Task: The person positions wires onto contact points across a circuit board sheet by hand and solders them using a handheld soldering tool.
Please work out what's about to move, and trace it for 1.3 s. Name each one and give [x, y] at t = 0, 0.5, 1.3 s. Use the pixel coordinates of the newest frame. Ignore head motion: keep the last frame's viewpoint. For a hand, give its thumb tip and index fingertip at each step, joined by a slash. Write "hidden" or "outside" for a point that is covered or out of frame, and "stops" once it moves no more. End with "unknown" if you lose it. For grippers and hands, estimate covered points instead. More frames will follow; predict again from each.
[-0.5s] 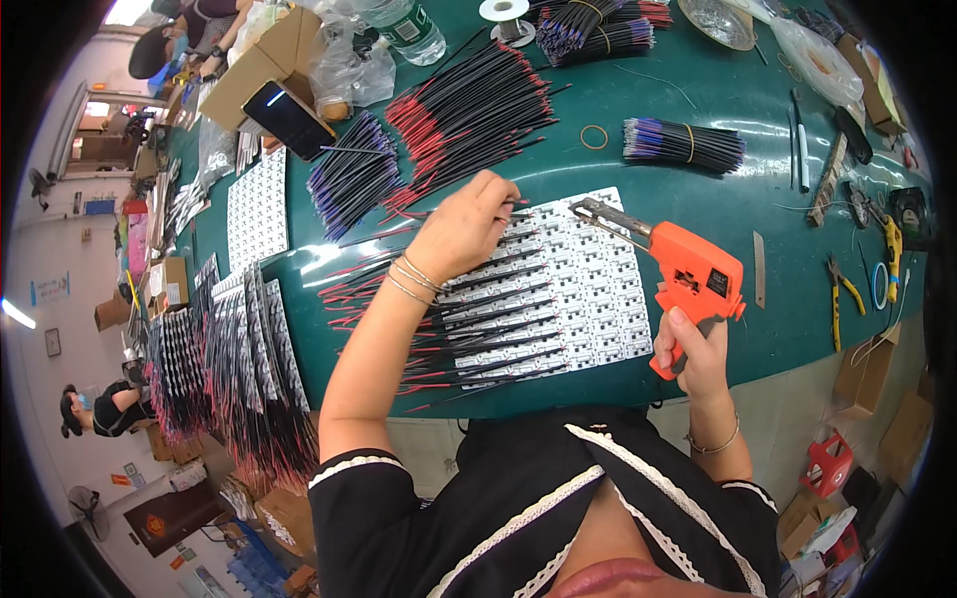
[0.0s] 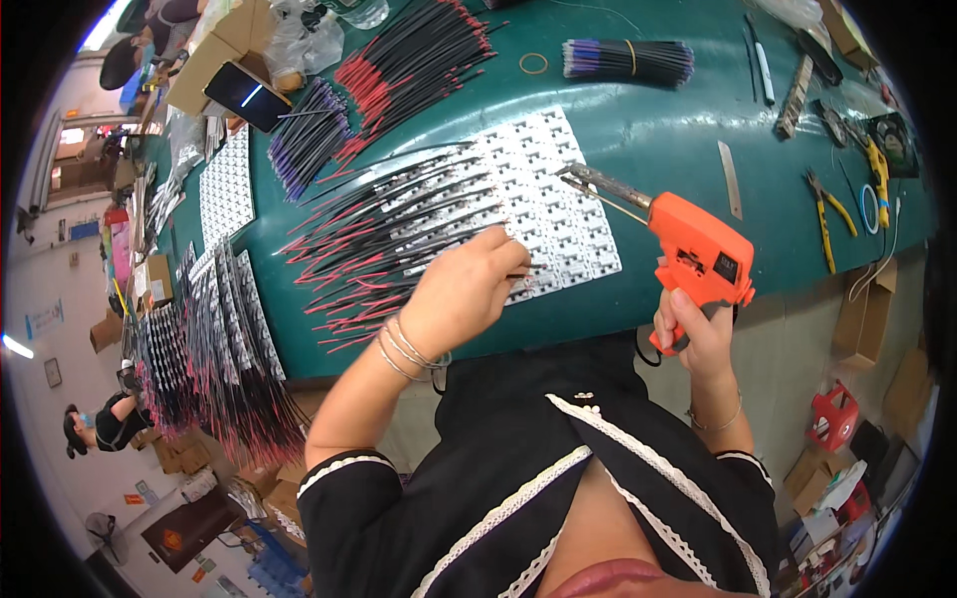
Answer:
orange soldering gun: [694, 248] [689, 339] [669, 338]
small bunch of black wires with red tips: [525, 268] [532, 298] [533, 289]
left hand: [503, 272]/[517, 260] [538, 291]/[540, 282] [536, 288]/[539, 285]
right hand: [676, 290]/[664, 261] [670, 379]/[668, 372] [656, 377]/[654, 349]

